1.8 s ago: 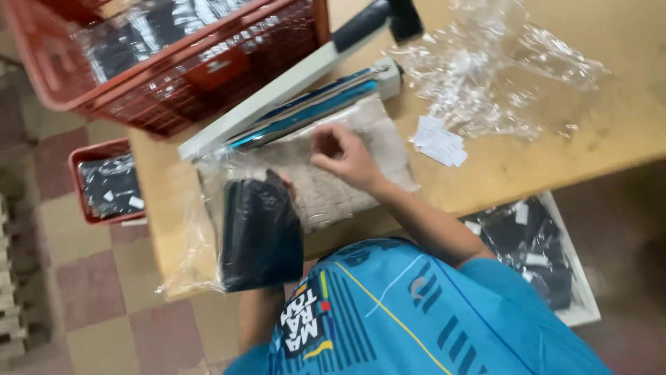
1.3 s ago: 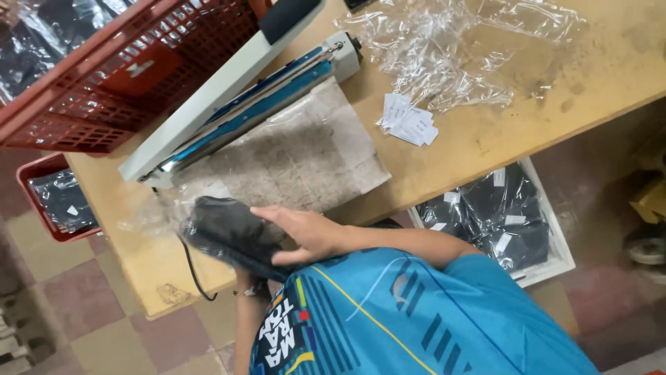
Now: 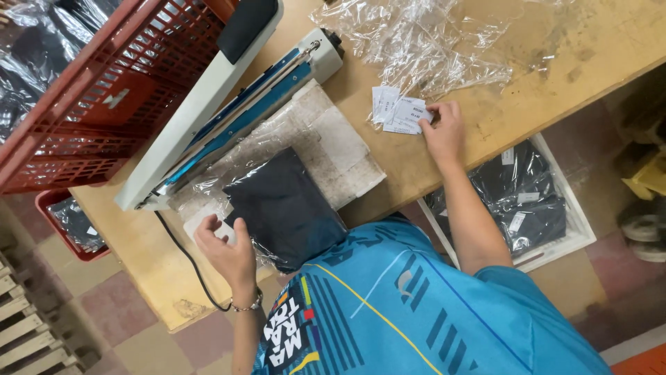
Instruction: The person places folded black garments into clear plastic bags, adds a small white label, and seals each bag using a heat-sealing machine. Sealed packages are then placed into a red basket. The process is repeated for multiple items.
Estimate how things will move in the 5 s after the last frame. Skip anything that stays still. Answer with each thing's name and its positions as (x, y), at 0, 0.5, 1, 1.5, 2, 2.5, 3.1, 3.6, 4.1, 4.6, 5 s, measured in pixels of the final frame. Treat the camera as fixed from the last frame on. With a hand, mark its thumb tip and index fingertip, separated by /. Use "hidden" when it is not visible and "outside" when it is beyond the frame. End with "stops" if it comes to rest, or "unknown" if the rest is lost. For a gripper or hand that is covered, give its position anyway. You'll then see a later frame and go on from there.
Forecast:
folded black garment in clear plastic bag: (285, 208) (285, 208) (294, 205) (284, 212) (296, 214) (281, 247) (275, 251) (294, 201) (285, 179) (279, 171) (280, 168)
small white paper label: (412, 114) (420, 113) (340, 112) (254, 155) (273, 199) (272, 222) (269, 260) (274, 187) (260, 160) (256, 154) (255, 152)
left hand: (240, 220)/(214, 217) (241, 206)/(222, 201) (239, 163)/(221, 153) (245, 168)/(240, 163) (247, 174)/(237, 166) (208, 279)/(195, 287) (179, 264)/(185, 261) (202, 179)/(204, 183) (195, 159)/(191, 169) (198, 163)/(188, 174) (220, 157)/(209, 157)
right hand: (420, 121)/(427, 109) (428, 117)/(433, 113) (357, 108)/(355, 107) (247, 145)/(241, 147) (257, 165)/(275, 156) (306, 198)/(310, 195) (280, 194)/(278, 193) (266, 111)/(264, 103) (264, 75)/(279, 83) (251, 67)/(260, 57) (244, 66)/(249, 58)

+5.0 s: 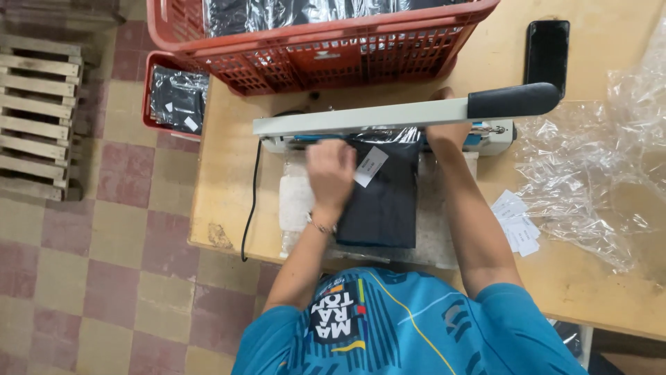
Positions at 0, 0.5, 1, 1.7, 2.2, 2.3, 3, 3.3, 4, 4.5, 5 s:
folded black garment in clear plastic bag: (380, 193) (376, 191) (375, 189) (374, 192) (374, 191) (373, 192) (375, 192) (373, 193) (367, 192) (364, 189) (362, 190)
grey heat sealer arm with black handle: (404, 115) (404, 115) (385, 124) (381, 126) stops
left hand: (354, 155)/(349, 150) (415, 200)/(403, 160) (414, 200)/(405, 157) (336, 187)/(322, 187) (333, 183)/(329, 190) (332, 181)/(330, 190) (366, 178)/(358, 158) (364, 181)/(357, 163) (360, 180)/(353, 165) (352, 173)/(349, 162) (347, 173)/(343, 167)
right hand: (427, 104)/(435, 101) (429, 149)/(433, 142) (374, 106)/(401, 103) (374, 120)/(398, 101) stops

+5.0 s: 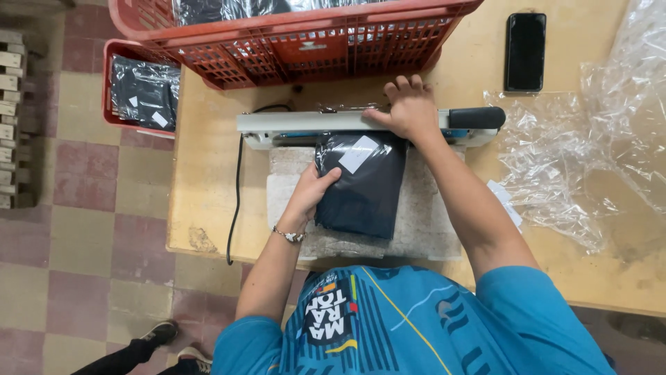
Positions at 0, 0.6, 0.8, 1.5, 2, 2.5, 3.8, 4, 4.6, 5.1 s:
folded black garment in clear plastic bag: (360, 185) (329, 197) (293, 214) (403, 246) outside outside stops
folded black garment in clear plastic bag: hidden hidden hidden hidden hidden hidden outside outside outside (442, 239)
small white paper label: (358, 153) (326, 168) (290, 183) (385, 232) (538, 369) (551, 374) stops
grey heat sealer arm with black handle: (371, 120) (371, 114) (378, 111) (394, 109) stops
left hand: (340, 168)/(335, 161) (305, 192)/(298, 179) (271, 216)/(261, 199) (358, 250)/(354, 225) (406, 265)/(415, 256) (383, 277)/(389, 269) outside outside outside (426, 149)/(439, 161)
right hand: (366, 113)/(389, 96) (366, 111)/(387, 94) (367, 109)/(389, 93) (404, 262)/(407, 241) outside (450, 195)/(468, 178) (634, 175)/(646, 176) (662, 164)/outside (573, 188)/(572, 184) (469, 188)/(434, 176)

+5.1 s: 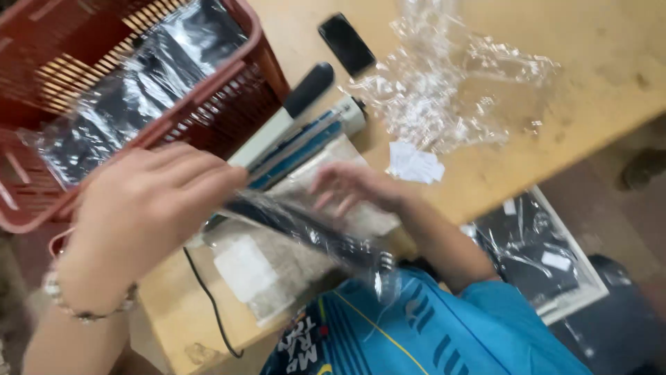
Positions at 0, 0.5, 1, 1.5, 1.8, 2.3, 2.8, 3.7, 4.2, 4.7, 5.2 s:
folded black garment in clear plastic bag: (307, 231) (334, 235) (326, 239) (326, 239) (326, 239) (331, 235) (318, 257) (324, 252) (320, 259) (318, 276) (318, 323)
small white paper label: hidden (434, 170) (431, 166) (436, 164) (439, 166) (336, 199) (273, 194) (305, 237) (325, 268) (322, 290) (321, 266)
left hand: (230, 184)/(243, 185) (272, 236)/(282, 237) (262, 246)/(268, 234) (259, 240)/(264, 230) (258, 240)/(261, 231) (279, 204)/(264, 195) (286, 212)/(286, 207) (266, 210)/(262, 213) (266, 209)/(264, 211) (256, 269)/(249, 279) (236, 357)/(244, 348)
right hand: (339, 175)/(316, 182) (380, 201)/(380, 190) (430, 173)/(439, 160) (444, 169)/(449, 161) (450, 170)/(452, 165) (356, 192)/(355, 189) (289, 171)/(283, 174) (293, 211)/(306, 200) (305, 248)/(307, 246) (321, 201)/(330, 191) (353, 247)/(354, 247)

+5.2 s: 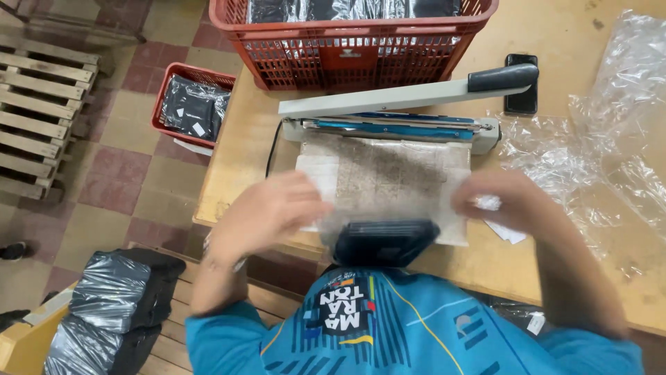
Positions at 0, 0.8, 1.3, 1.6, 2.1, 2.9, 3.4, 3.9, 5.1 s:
folded black garment in clear plastic bag: (383, 241) (381, 204) (383, 184) (384, 176) (384, 169) (382, 168) (382, 168) (392, 162) (405, 165)
small white paper label: (387, 218) (386, 206) (389, 184) (388, 176) (389, 170) (387, 166) (387, 166) (396, 164) (409, 165)
grey heat sealer arm with black handle: (407, 96) (407, 96) (407, 96) (407, 96) (407, 96) (385, 117) (370, 124) (378, 117) (397, 127)
left hand: (322, 207)/(329, 207) (342, 140)/(337, 139) (343, 135)/(333, 133) (339, 131)/(332, 133) (338, 126)/(330, 130) (349, 167)/(336, 169) unknown
right hand: (455, 209)/(457, 210) (428, 131)/(434, 125) (430, 116)/(436, 121) (426, 104)/(434, 99) (444, 114)/(452, 115) (390, 102)/(405, 102) (381, 107)/(393, 110) (390, 100)/(401, 102) (390, 109)/(401, 107)

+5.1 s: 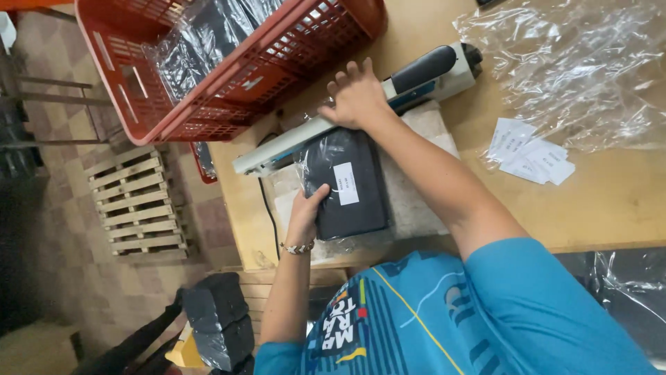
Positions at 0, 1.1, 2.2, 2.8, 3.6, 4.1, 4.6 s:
folded black garment in clear plastic bag: (343, 184) (337, 185) (324, 215) (334, 237) outside (615, 351) (595, 338)
small white paper label: (346, 183) (340, 186) (331, 215) (349, 255) outside (611, 363) (571, 338)
grey heat sealer arm with black handle: (343, 115) (346, 115) (343, 107) (321, 135) stops
left hand: (327, 186)/(325, 182) (320, 187)/(321, 182) (316, 218)/(311, 208) (332, 256)/(317, 237) (410, 265)/(418, 254) (404, 272)/(409, 262) (393, 267)/(397, 257)
right hand: (317, 111)/(337, 90) (321, 111)/(344, 91) (324, 106)/(340, 85) (366, 241)/(358, 196) outside (638, 374)/(647, 361) outside

